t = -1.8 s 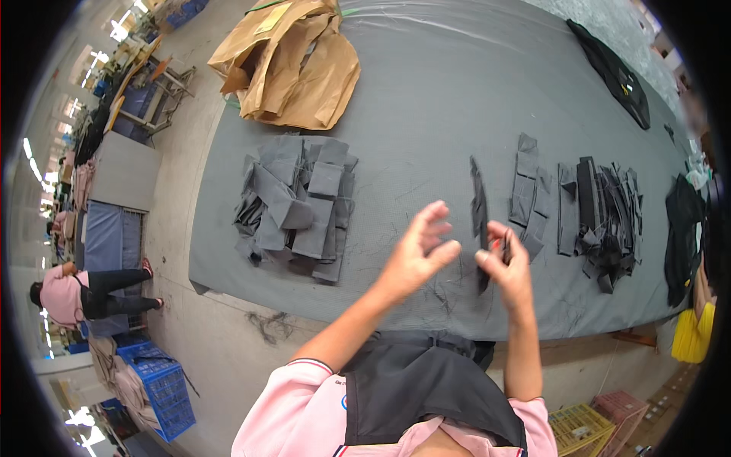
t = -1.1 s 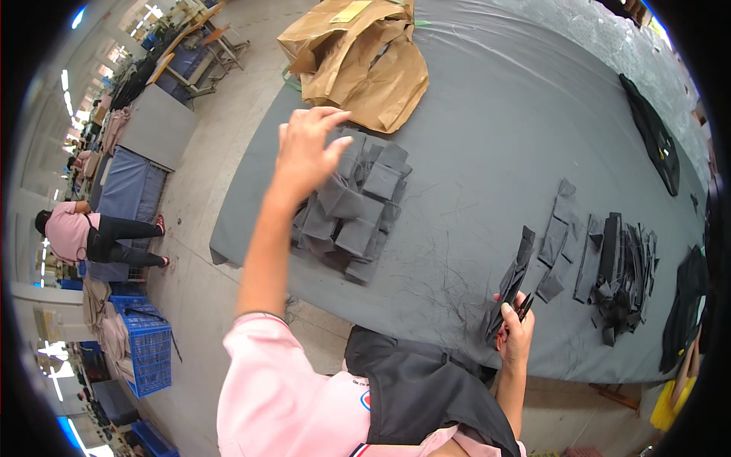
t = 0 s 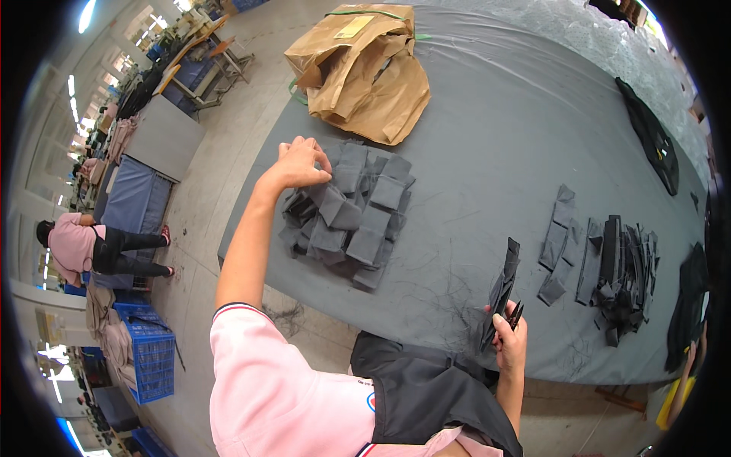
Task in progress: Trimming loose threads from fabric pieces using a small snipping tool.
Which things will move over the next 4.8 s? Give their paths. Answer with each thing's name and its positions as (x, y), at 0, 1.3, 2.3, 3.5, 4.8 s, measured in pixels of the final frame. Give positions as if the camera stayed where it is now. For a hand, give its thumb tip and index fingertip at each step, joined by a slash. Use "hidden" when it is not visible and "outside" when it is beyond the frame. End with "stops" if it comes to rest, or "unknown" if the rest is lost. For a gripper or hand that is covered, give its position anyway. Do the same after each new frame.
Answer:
black thread snips with orange cord: (515, 316) (524, 294) (465, 236) (465, 269) (467, 310)
gray and black fabric band: (503, 286) (505, 269) (506, 277) stops
gray folded fabric strip: (332, 202) (358, 203) (424, 242) (436, 275) (438, 302)
black fabric strip with gray edge: hidden (371, 200) (436, 244) (422, 230) (422, 230)
left hand: (329, 178)/(324, 174) (356, 133)/(357, 144) (300, 313)/(329, 285) (443, 267)/(428, 266) (446, 304)/(435, 265)
right hand: (496, 317)/(495, 302) (500, 287)/(523, 262) (442, 233)/(445, 243) (452, 265)/(442, 268) (465, 315)/(469, 296)

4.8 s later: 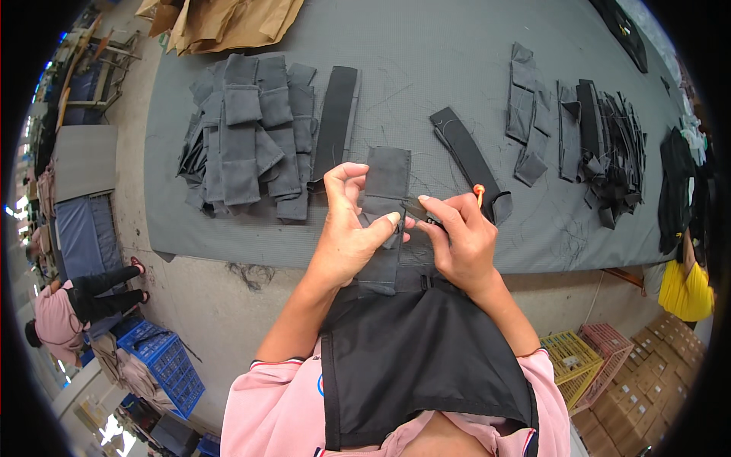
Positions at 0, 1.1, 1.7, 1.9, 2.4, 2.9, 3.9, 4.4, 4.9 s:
black thread snips with orange cord: (427, 216) (425, 215) (415, 215) (405, 212) (398, 210) (399, 208) (439, 204) (437, 254) (485, 178)
gray folded fabric strip: (385, 217) (388, 214) (391, 207) (391, 204) (396, 208) (394, 208) (385, 217) (332, 196) (189, 138)
left hand: (397, 216)/(366, 167) (402, 217)/(373, 172) (405, 223)/(373, 168) (407, 226)/(376, 169) (414, 233)/(381, 170) (417, 232)/(381, 169) (390, 213)/(387, 188) (279, 139)/(341, 146) (183, 106)/(178, 99)
right hand: (427, 221)/(426, 198) (430, 225)/(431, 205) (423, 222)/(418, 197) (429, 218)/(415, 195) (426, 223)/(409, 199) (423, 226)/(411, 201) (412, 210)/(415, 188) (429, 258)/(429, 262) (464, 192)/(482, 157)

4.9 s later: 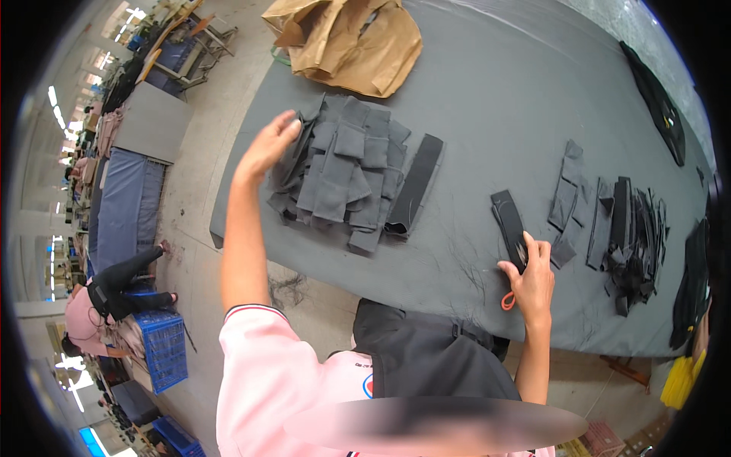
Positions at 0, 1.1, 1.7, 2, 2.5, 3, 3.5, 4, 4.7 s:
black thread snips with orange cord: (524, 255) (510, 263) (506, 262) (521, 256) (511, 270) (497, 279) (491, 272) (492, 272) (476, 299)
gray and black fabric band: (511, 231) (495, 240) (484, 238) (506, 248) (484, 271) (471, 276) (471, 277) (471, 278) (453, 291)
left hand: (301, 121)/(293, 112) (498, 245)/(502, 229) (477, 257)/(477, 223) (483, 249)/(492, 229) (482, 233)/(486, 254) (474, 228)/(474, 256) (476, 233)/(476, 261) (476, 234)/(476, 263) (473, 252)/(468, 281)
right hand: (505, 263)/(525, 237) (480, 264)/(493, 246) (484, 260)/(490, 249) (514, 261)/(525, 235) (500, 286)/(493, 269) (492, 288)/(503, 263) (491, 285)/(500, 264) (493, 285)/(500, 268) (485, 309)/(486, 294)

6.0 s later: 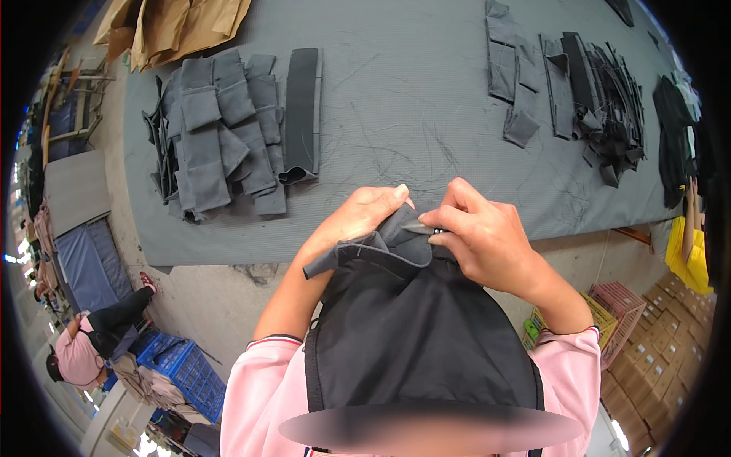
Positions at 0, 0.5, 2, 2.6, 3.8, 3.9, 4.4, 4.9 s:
black thread snips with orange cord: (426, 230) (423, 223) (439, 210) (443, 211) (432, 209) (430, 208) (455, 197) (429, 207)
gray and black fabric band: (393, 236) (395, 234) (397, 234) (404, 232) (408, 156) (410, 156) (378, 155) (382, 145)
left hand: (406, 185)/(412, 216) (403, 184)/(408, 210) (405, 220)/(405, 216) (396, 220)/(403, 211) (394, 205)/(391, 164) (396, 206)/(392, 166) (390, 185)/(389, 158) (360, 141)/(407, 137)
right hand: (439, 237)/(436, 219) (446, 231)/(437, 218) (413, 220)/(417, 213) (424, 219)/(429, 200) (441, 221)/(444, 199) (439, 220)/(443, 199) (439, 206)/(446, 186) (414, 212)/(431, 191)

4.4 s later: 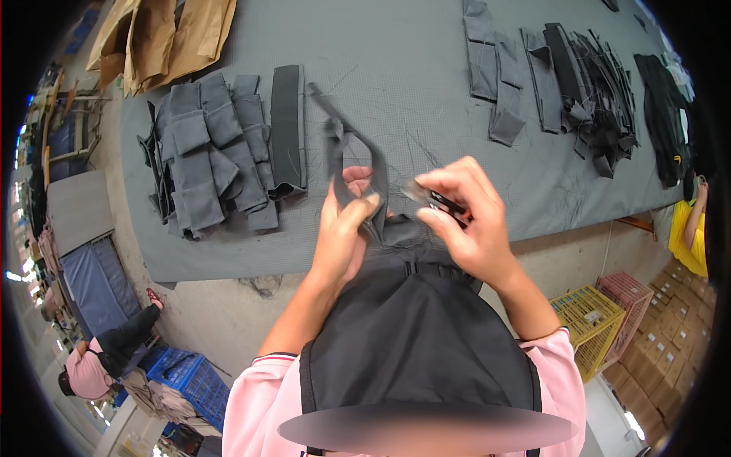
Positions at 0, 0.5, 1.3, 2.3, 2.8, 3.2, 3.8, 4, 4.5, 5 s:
black thread snips with orange cord: (436, 202) (412, 214) (400, 229) (440, 206) (446, 211) (433, 214) (431, 220) (428, 221) (432, 236) (452, 188)
gray and black fabric band: (361, 166) (361, 156) (358, 152) (383, 161) (385, 167) (391, 176) (404, 189) stops
left hand: (373, 195)/(372, 168) (338, 154)/(387, 146) (338, 158)/(380, 141) (354, 170)/(391, 160) (359, 171)/(392, 163) (369, 180)/(399, 167) (396, 198)/(426, 181) (394, 197)/(422, 178) (385, 177)/(406, 167) (395, 189)/(408, 182)
right hand: (421, 212)/(426, 192) (398, 220)/(413, 198) (407, 235)/(413, 217) (428, 210)/(440, 193) (435, 211)/(447, 196) (424, 220)/(432, 202) (422, 223)/(432, 208) (422, 223)/(430, 208) (413, 238)/(421, 212) (448, 193)/(458, 171)

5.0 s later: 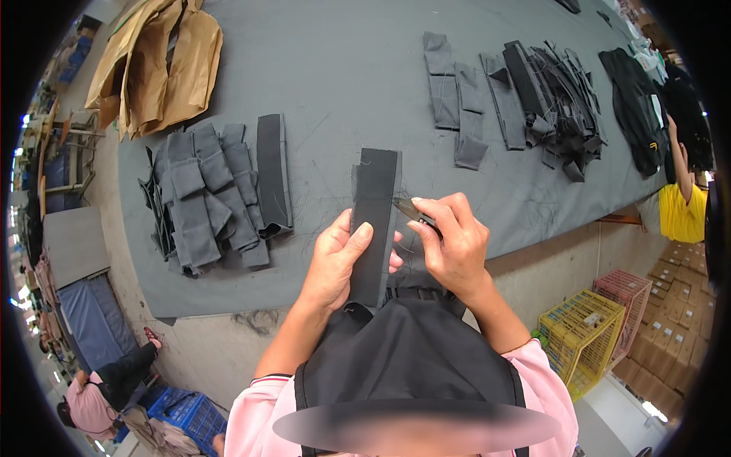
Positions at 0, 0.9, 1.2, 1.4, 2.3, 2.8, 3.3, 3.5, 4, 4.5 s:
black thread snips with orange cord: (419, 216) (418, 231) (396, 218) (410, 216) (436, 204) (436, 201) (446, 188) (476, 189) (435, 213) (434, 214)
gray and black fabric band: (373, 225) (372, 227) (379, 231) (382, 229) (380, 247) (370, 245) (384, 213) (390, 206) (382, 203) (381, 201)
left hand: (368, 222)/(380, 214) (372, 223)/(381, 218) (379, 227)/(388, 219) (383, 232)/(389, 229) (385, 213)/(398, 189) (389, 227)/(395, 199) (390, 241)/(394, 217) (388, 233)/(396, 213) (378, 231)/(389, 210) (379, 232)/(390, 211)
right hand: (417, 221)/(422, 200) (410, 231)/(418, 212) (394, 223)/(401, 206) (402, 217)/(411, 197) (424, 211)/(434, 186) (428, 203)/(434, 185) (414, 208)/(417, 208) (450, 194)/(445, 194) (422, 220)/(433, 201) (419, 220)/(427, 205)

